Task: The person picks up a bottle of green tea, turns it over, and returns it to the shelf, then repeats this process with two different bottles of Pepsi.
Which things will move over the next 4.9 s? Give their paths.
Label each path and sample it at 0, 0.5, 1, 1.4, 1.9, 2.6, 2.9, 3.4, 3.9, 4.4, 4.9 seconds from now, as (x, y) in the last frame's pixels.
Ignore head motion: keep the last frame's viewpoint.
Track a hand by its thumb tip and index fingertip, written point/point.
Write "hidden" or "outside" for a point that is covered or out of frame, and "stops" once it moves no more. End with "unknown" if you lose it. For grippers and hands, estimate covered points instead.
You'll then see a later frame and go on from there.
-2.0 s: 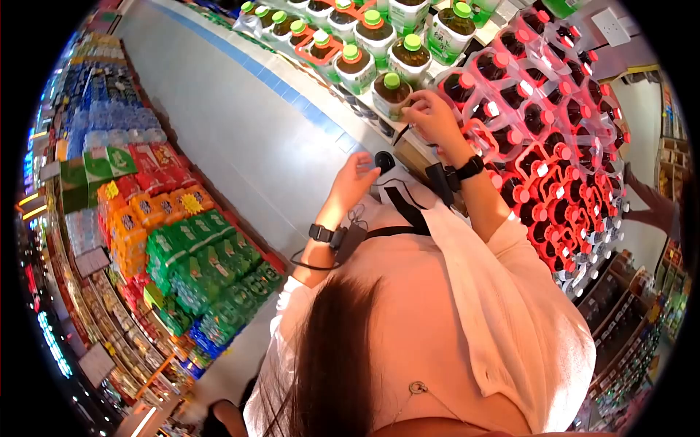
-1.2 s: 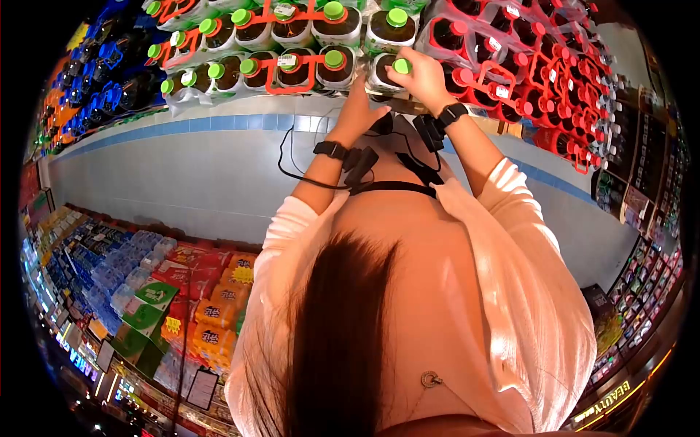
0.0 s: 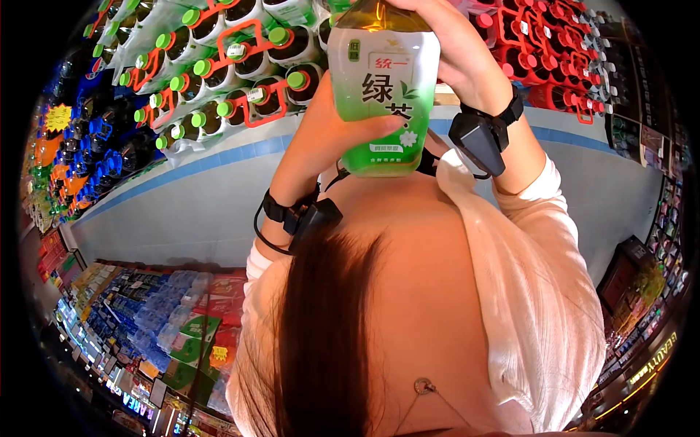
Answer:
green tea bottle with green cap: (383, 85) (376, 99) (364, 110) (368, 116) (367, 104) (380, 99) (399, 114) (373, 90) (373, 111) (373, 107) (369, 85)
left hand: (403, 125)/(385, 67) (361, 130)/(378, 84) (331, 141)/(367, 97) (333, 137)/(376, 100) (352, 121)/(372, 81) (352, 140)/(344, 83) (322, 142)/(381, 104) (371, 147)/(347, 75) (381, 154)/(340, 76) (373, 142)/(325, 76) (375, 119)/(351, 72)
right hand: outside outside/(348, 6) (373, 12)/(335, 13) (391, 60)/(367, 1) (394, 20)/outside outside (474, 6)/(407, 11) (386, 8)/(351, 5) (385, 139)/(344, 103) (382, 123)/(348, 82) (365, 78)/(361, 57)

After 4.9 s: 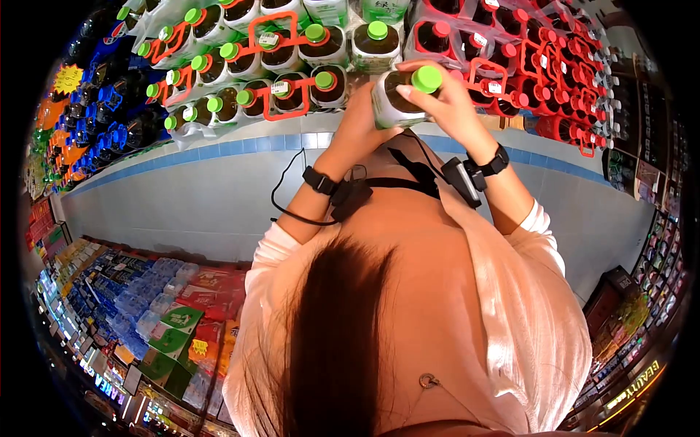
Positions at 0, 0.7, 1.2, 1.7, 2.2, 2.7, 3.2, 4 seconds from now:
green tea bottle with green cap: (401, 97) (370, 84) (371, 82) (380, 82) (380, 82) (380, 82) hidden hidden
green tea bottle with green cap: (376, 46) (376, 46) (376, 46) (376, 46) (374, 39) (417, 21) (431, 64) (445, 85)
left hand: (399, 131)/(384, 81) (382, 136)/(374, 119) (382, 135)/(376, 121) (379, 51)/(364, 27) (396, 43)/(369, 20) (428, 54)/outside (428, 135)/(400, 64) (448, 160)/(425, 75)
right hand: (403, 91)/(401, 70) (361, 88)/(366, 71) (365, 85)/(372, 68) (387, 65)/(393, 49) (378, 56)/(381, 21) (408, 39)/outside (446, 56)/outside (498, 49)/(461, 18)

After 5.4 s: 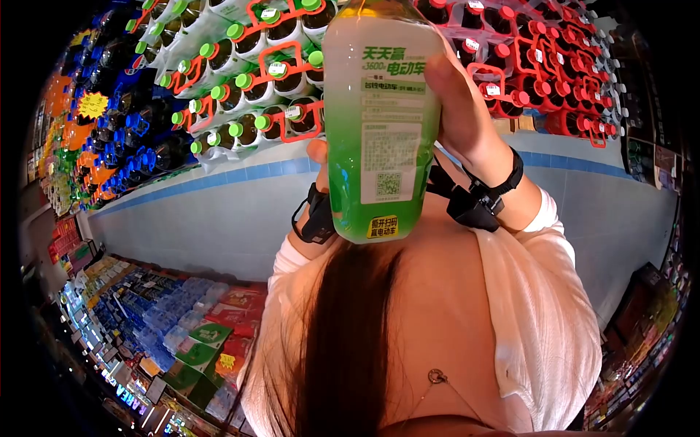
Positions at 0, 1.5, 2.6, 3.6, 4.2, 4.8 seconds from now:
green tea bottle with green cap: (382, 122) (377, 94) (374, 40) (374, 56) (372, 52) (368, 58)
left hand: (340, 111)/(396, 98) (397, 149)/(359, 89) (379, 63)/(364, 22) (380, 74)/(358, 41) (375, 66)/(357, 26) (361, 72)/(354, 55)
right hand: (419, 55)/(386, 14) (375, 124)/(380, 37) (366, 40)/(364, 22) (367, 62)/(366, 42) (365, 65)/(364, 43) (360, 1)/outside

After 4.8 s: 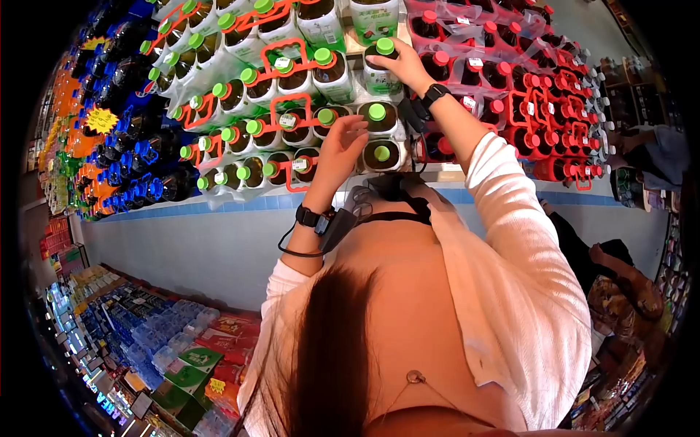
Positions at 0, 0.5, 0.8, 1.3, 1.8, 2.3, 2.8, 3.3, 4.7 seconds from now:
green tea bottle with green cap: (383, 68) (428, 73) (437, 124) (416, 160) (411, 178) (402, 172) (429, 186) (418, 191) (422, 185)
left hand: (367, 137)/(362, 118) (379, 133)/(355, 86) (429, 182)/(406, 98) (412, 186)/(414, 143) (409, 215)/(398, 157) (414, 201)/(383, 158) (383, 220)/(401, 186) (402, 244)/(409, 189) (406, 247)/(407, 179)
right hand: (369, 59)/(374, 45) (441, 47)/(436, 32) (450, 101)/(437, 79) (448, 139)/(443, 92) (446, 183)/(431, 115) (420, 144)/(413, 121) (483, 126)/(405, 119) (460, 131)/(419, 116) (475, 181)/(434, 118)

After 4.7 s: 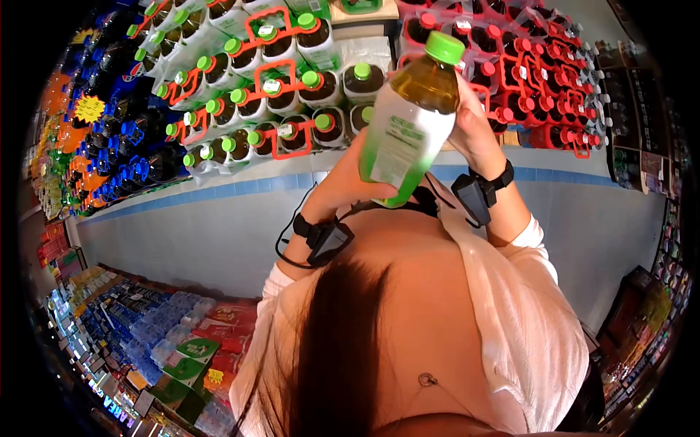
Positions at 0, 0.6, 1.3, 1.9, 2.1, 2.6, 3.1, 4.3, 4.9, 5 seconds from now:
green tea bottle with green cap: (409, 122) (389, 20) (361, 18) (359, 18) (357, 15) (356, 26) stops
green tea bottle with green cap: (361, 5) (361, 5) (361, 5) (361, 5) (361, 5) (361, 5) outside (410, 70) (375, 103) (377, 104)
left hand: (396, 196)/(395, 129) (396, 50)/outside (350, 31)/(348, 6) (363, 32)/(331, 2) (369, 30)/outside (364, 39)/(338, 7) (352, 57)/(329, 33) (357, 140)/(387, 95) (342, 169)/(381, 120) (349, 172)/(382, 122)
right hand: (466, 107)/(418, 56) outside (347, 12)/(357, 3) (348, 21)/(357, 10) (346, 21)/(356, 10) outside outside (449, 49)/outside (388, 60)/(363, 31) (391, 60)/(366, 31)

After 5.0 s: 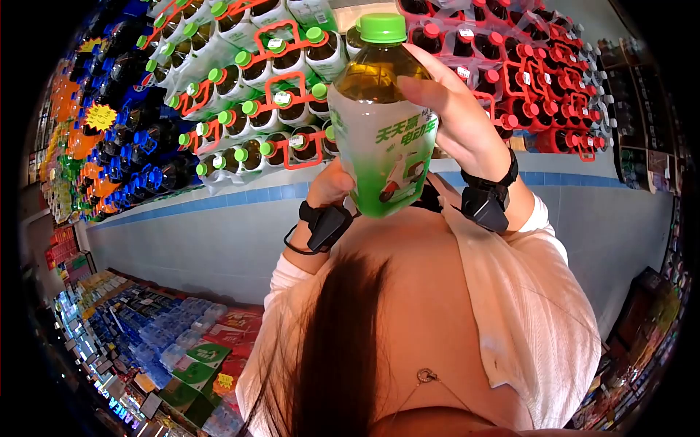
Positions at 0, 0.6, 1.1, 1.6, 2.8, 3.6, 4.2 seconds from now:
green tea bottle with green cap: (384, 120) (396, 98) (414, 126) (413, 128) (417, 76) outside outside
left hand: (359, 183)/(390, 134) (402, 155)/(370, 102) (381, 208)/(398, 147) (395, 202)/(382, 127) (413, 140)/(368, 83) outside outside
right hand: (396, 80)/(372, 50) (389, 91)/(401, 40) (464, 113)/(399, 83) (471, 135)/(398, 56) (428, 25)/(419, 16) outside outside

